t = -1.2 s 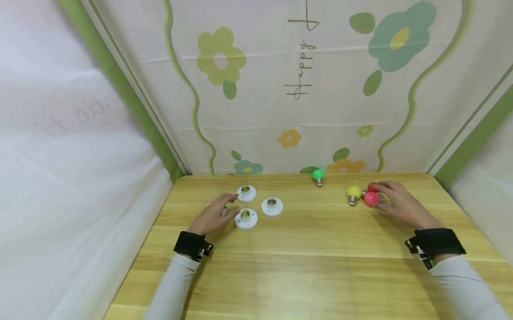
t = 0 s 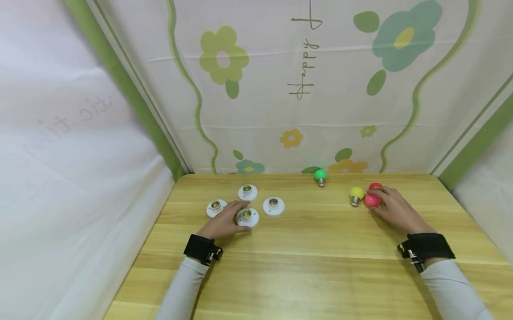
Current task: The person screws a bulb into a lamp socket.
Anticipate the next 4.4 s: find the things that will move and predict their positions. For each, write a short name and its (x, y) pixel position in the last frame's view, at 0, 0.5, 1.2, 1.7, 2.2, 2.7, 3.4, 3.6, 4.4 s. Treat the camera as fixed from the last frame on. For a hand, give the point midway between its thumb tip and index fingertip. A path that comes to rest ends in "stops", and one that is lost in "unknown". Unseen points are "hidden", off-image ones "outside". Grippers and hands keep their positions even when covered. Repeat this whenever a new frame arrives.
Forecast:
pink light bulb: (372, 201) (373, 202) (374, 203) (375, 200) (371, 196) (362, 195) (349, 198) (347, 198) (339, 197)
white round lamp socket: (248, 217) (248, 218) (248, 218) (248, 218) (249, 219) (255, 217) (261, 215) (262, 216) (268, 219)
left hand: (250, 218) (249, 221) (250, 223) (250, 223) (251, 224) (258, 220) (264, 219) (265, 220) (272, 223)
right hand: (372, 203) (372, 204) (373, 205) (373, 202) (368, 199) (358, 198) (347, 201) (345, 200) (336, 201)

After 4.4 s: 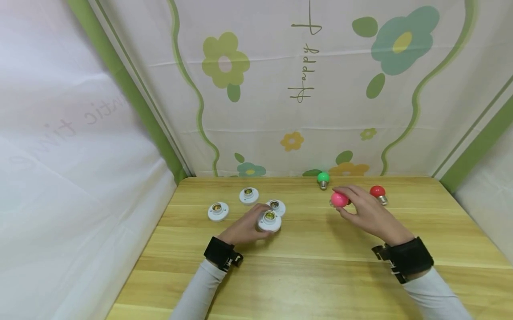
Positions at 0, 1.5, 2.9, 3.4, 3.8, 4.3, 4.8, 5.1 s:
pink light bulb: (340, 199) (325, 202) (307, 211) (305, 214) stops
white round lamp socket: (269, 221) (286, 222) (300, 227) stops
left hand: (272, 225) (289, 226) (306, 228) stops
right hand: (337, 202) (322, 205) (305, 214) (303, 218) stops

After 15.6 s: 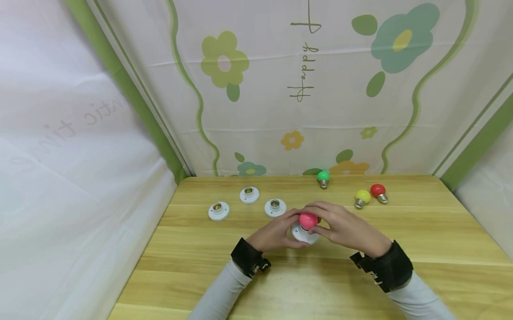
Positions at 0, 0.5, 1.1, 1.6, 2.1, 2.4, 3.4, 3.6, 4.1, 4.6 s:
pink light bulb: (309, 220) (308, 220) (310, 217) (307, 215) (312, 216) (321, 217) (336, 220) (338, 221) stops
white round lamp socket: (304, 233) (304, 233) (304, 231) (304, 230) (308, 230) (317, 231) (332, 232) (334, 233) stops
left hand: (311, 233) (311, 234) (312, 232) (310, 231) (307, 230) (302, 231) (291, 231) (290, 231) (287, 230) (283, 229)
right hand: (307, 225) (305, 225) (305, 222) (304, 221) (309, 220) (318, 222) (334, 224) (335, 224) stops

